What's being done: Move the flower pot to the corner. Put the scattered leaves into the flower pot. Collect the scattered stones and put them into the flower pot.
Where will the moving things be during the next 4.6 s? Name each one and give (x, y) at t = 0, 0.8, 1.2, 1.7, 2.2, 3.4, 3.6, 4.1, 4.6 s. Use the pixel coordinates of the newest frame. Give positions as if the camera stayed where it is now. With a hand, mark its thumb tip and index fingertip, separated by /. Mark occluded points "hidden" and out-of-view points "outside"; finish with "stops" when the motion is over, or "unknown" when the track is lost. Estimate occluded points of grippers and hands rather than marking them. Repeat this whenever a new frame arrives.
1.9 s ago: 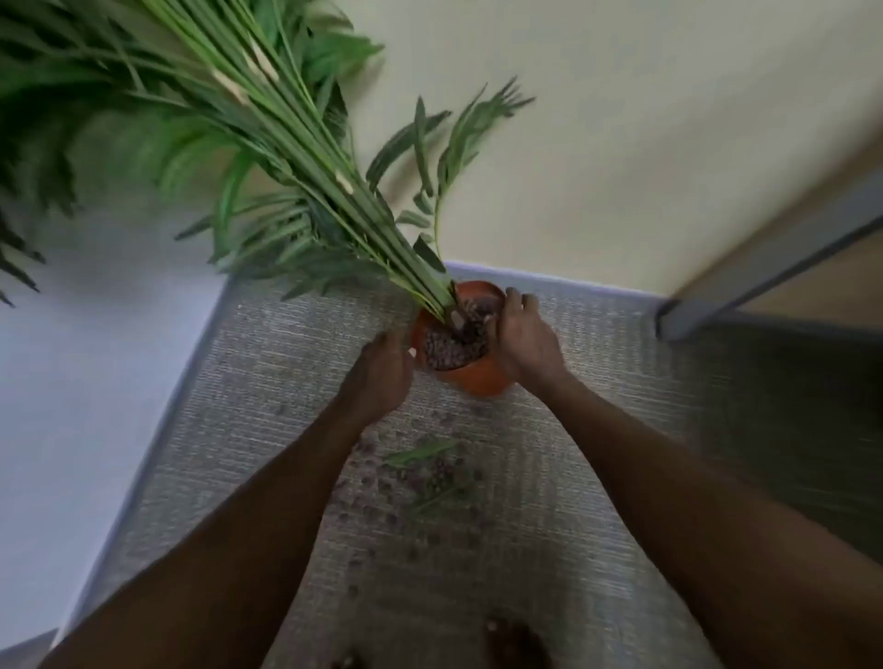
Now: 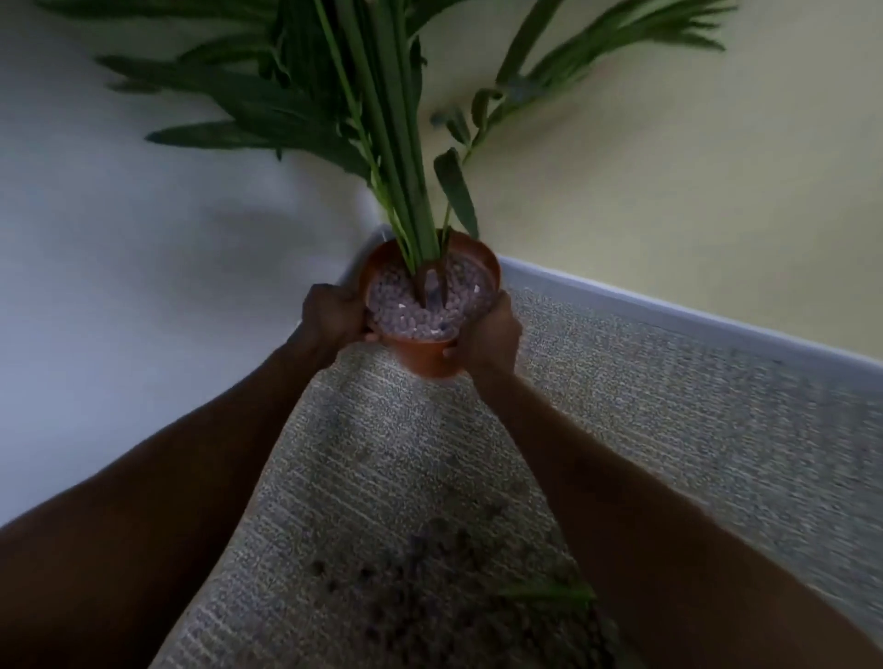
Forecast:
orange flower pot with plant: (429, 303) (429, 332) stops
loose green leaf: outside outside outside outside (516, 620) (389, 314) stops
loose green leaf: (546, 595) (546, 595) (528, 586) (517, 579) hidden (446, 309) (456, 310) stops
handful of brown stones: hidden hidden hidden hidden hidden hidden hidden (476, 558) (459, 552)
left hand: (367, 306)/(370, 309) (479, 544)/(466, 550) outside outside (471, 618)/(475, 604) (392, 329)/(387, 360) (420, 508)/(404, 495) (465, 569)/(464, 528) (451, 577)/(452, 564)
right hand: (468, 310)/(481, 301) (583, 612)/(570, 574) (565, 601)/(551, 585) (552, 604)/(543, 586) (549, 572)/(547, 558) (473, 298)/(479, 313) (499, 486)/(523, 462) (499, 567)/(484, 513) (466, 571)/(462, 539)

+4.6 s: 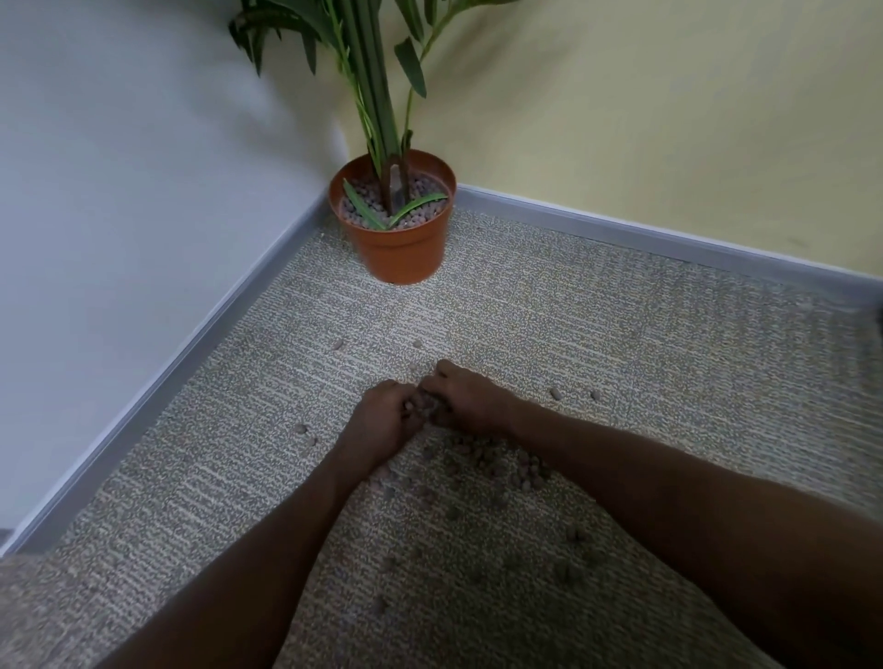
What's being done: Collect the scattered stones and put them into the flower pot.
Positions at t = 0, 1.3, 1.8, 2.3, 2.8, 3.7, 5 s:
handful of brown stones: (425, 406) (411, 368) (387, 188) hidden hidden hidden hidden
handful of brown stones: hidden hidden hidden hidden (382, 450) (392, 433) (388, 269)
left hand: (418, 420)/(419, 413) (406, 369)/(410, 363) (379, 176)/(391, 178) (344, 307)/(345, 307) (344, 403)/(361, 396) (377, 445)/(385, 428) (385, 272)/(392, 276)
right hand: (431, 418)/(427, 397) (415, 357)/(410, 358) (403, 176)/(394, 170) (443, 263)/(440, 275) (413, 372)/(407, 369) (408, 430)/(404, 427) (386, 259)/(386, 259)

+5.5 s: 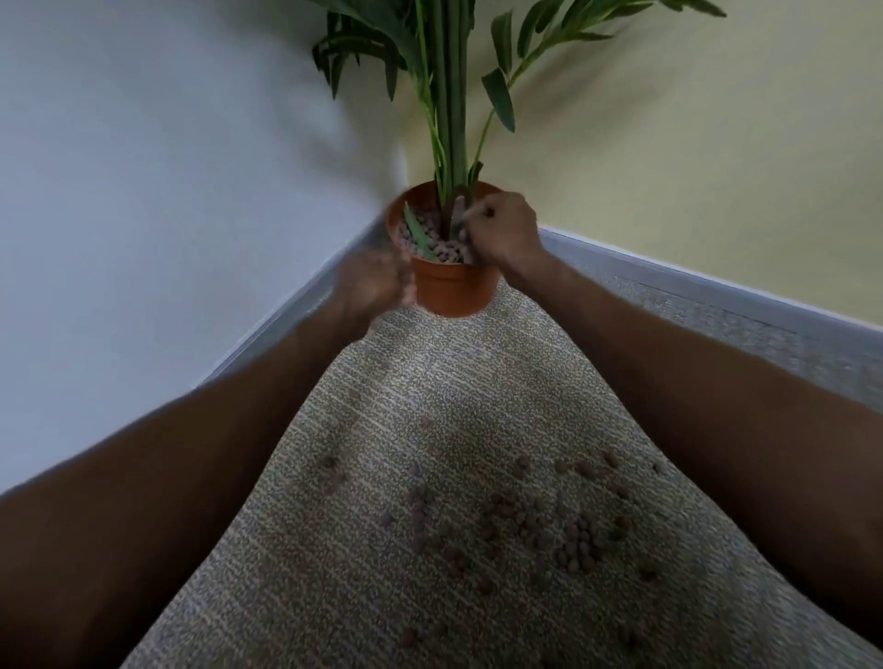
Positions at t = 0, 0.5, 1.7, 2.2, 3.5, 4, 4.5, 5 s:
handful of brown stones: hidden (421, 509) (401, 510) (423, 500) (431, 480) (440, 293) (453, 244) hidden
left hand: (403, 262)/(410, 273) (358, 374)/(365, 340) (369, 522)/(378, 514) (415, 525)/(421, 505) (421, 499)/(424, 496) (432, 290)/(435, 299) (438, 224)/(446, 231) (485, 487)/(479, 455)
right hand: (467, 206)/(464, 231) (422, 421)/(417, 422) (418, 530)/(411, 516) (439, 507)/(436, 501) (429, 477)/(426, 473) (441, 287)/(436, 286) (461, 222)/(458, 223) (595, 447)/(600, 440)

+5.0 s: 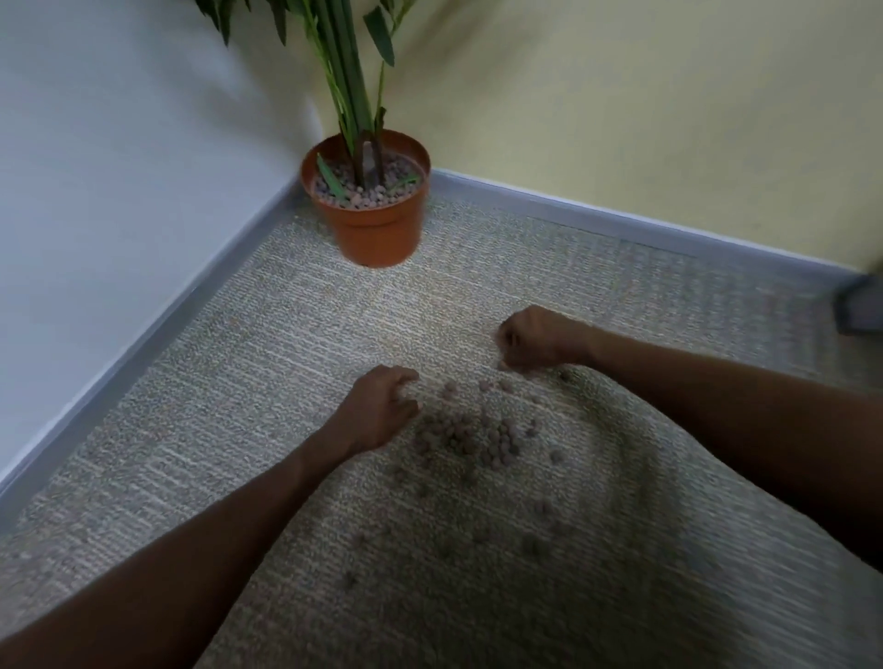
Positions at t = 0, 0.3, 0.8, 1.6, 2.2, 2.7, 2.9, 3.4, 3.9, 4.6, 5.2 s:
handful of brown stones: (472, 436) (472, 436) (468, 434) (460, 426) (462, 404) (426, 349) (400, 260) (366, 189) hidden hidden hidden
handful of brown stones: hidden hidden hidden hidden hidden hidden hidden hidden (469, 446) (514, 467) (497, 442)
left hand: (416, 410)/(411, 386) (455, 408)/(459, 382) (447, 458)/(459, 419) (448, 433)/(445, 422) (439, 404)/(440, 396) (410, 341)/(413, 338) (383, 249)/(389, 254) (334, 178)/(346, 179) (417, 352)/(425, 354) (493, 526)/(489, 425) (494, 490)/(475, 406)
right hand: (511, 364)/(515, 358) (521, 378)/(544, 367) (482, 441)/(488, 413) (470, 432)/(481, 427) (462, 395)/(458, 398) (423, 336)/(418, 339) (394, 245)/(386, 248) (384, 164)/(361, 146) (459, 278)/(460, 291) (546, 518)/(542, 414) (509, 489)/(514, 406)

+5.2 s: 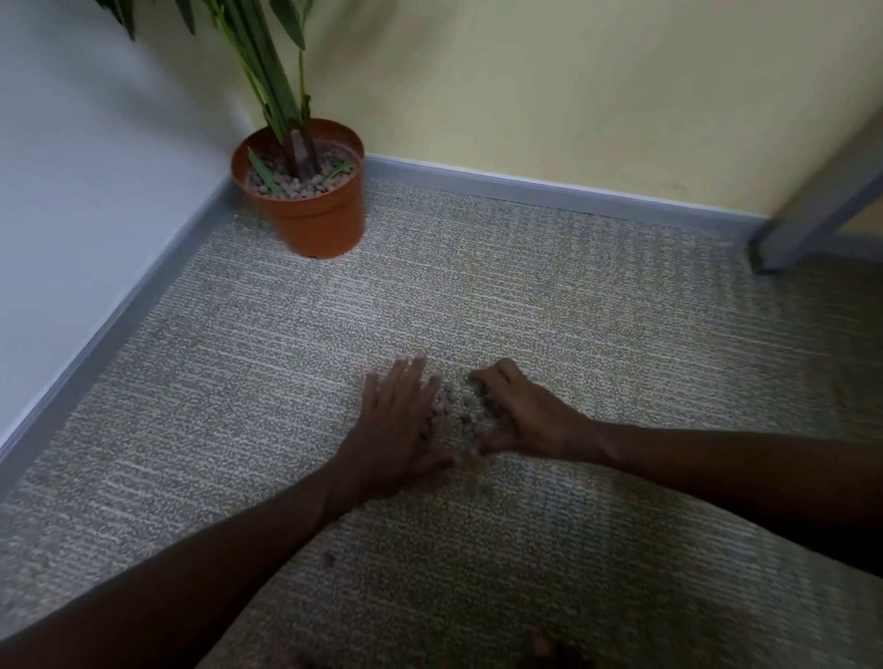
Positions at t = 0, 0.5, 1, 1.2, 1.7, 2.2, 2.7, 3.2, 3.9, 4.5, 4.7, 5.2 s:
handful of brown stones: (457, 408) (441, 412) (439, 409) (428, 410) (419, 403) (422, 402) (394, 383) (369, 366) (340, 324) (306, 171) hidden hidden
left hand: (458, 452)/(434, 378) (434, 440)/(404, 380) (413, 419)/(417, 391) (400, 415)/(408, 392) (403, 391)/(394, 399) (412, 418)/(393, 417) (360, 353)/(367, 377) (347, 345)/(354, 349) (330, 295)/(340, 291) (251, 111)/(293, 138) (219, 130)/(274, 153) (383, 362)/(392, 340)
right hand: (471, 450)/(469, 373) (467, 421)/(481, 364) (449, 434)/(438, 391) (444, 424)/(440, 403) (442, 402)/(442, 399) (431, 394)/(432, 392) (414, 375)/(405, 366) (373, 340)/(372, 352) (348, 310)/(335, 306) (331, 102)/(302, 121) (329, 116)/(305, 117) (396, 345)/(397, 341)

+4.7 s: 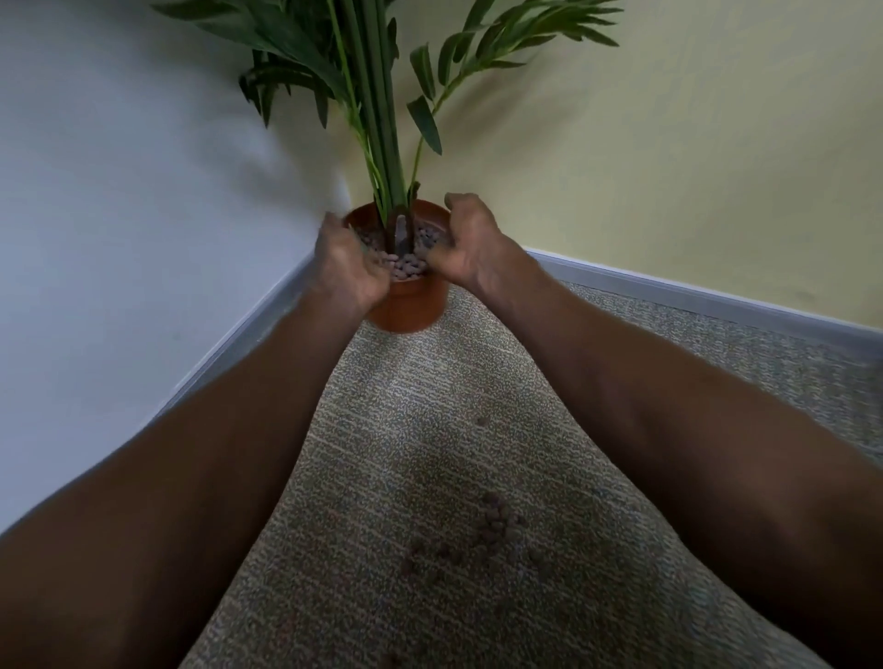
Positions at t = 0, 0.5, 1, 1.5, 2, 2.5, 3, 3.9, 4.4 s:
handful of brown stones: (483, 532) (483, 532) (486, 542) (489, 524) (482, 520) (483, 501) (462, 491) (410, 248) hidden
left hand: (334, 216)/(378, 236) (458, 463)/(467, 434) (467, 593)/(431, 508) (471, 541)/(468, 517) (457, 529)/(448, 525) (450, 512)/(442, 518) (410, 472)/(413, 487) (384, 237)/(410, 224) (384, 336)/(387, 348)
right hand: (440, 207)/(416, 206) (472, 442)/(473, 436) (529, 587)/(494, 487) (496, 537)/(483, 513) (493, 515)/(485, 510) (492, 505)/(482, 499) (473, 496)/(466, 491) (408, 239)/(409, 236) (501, 308)/(497, 320)

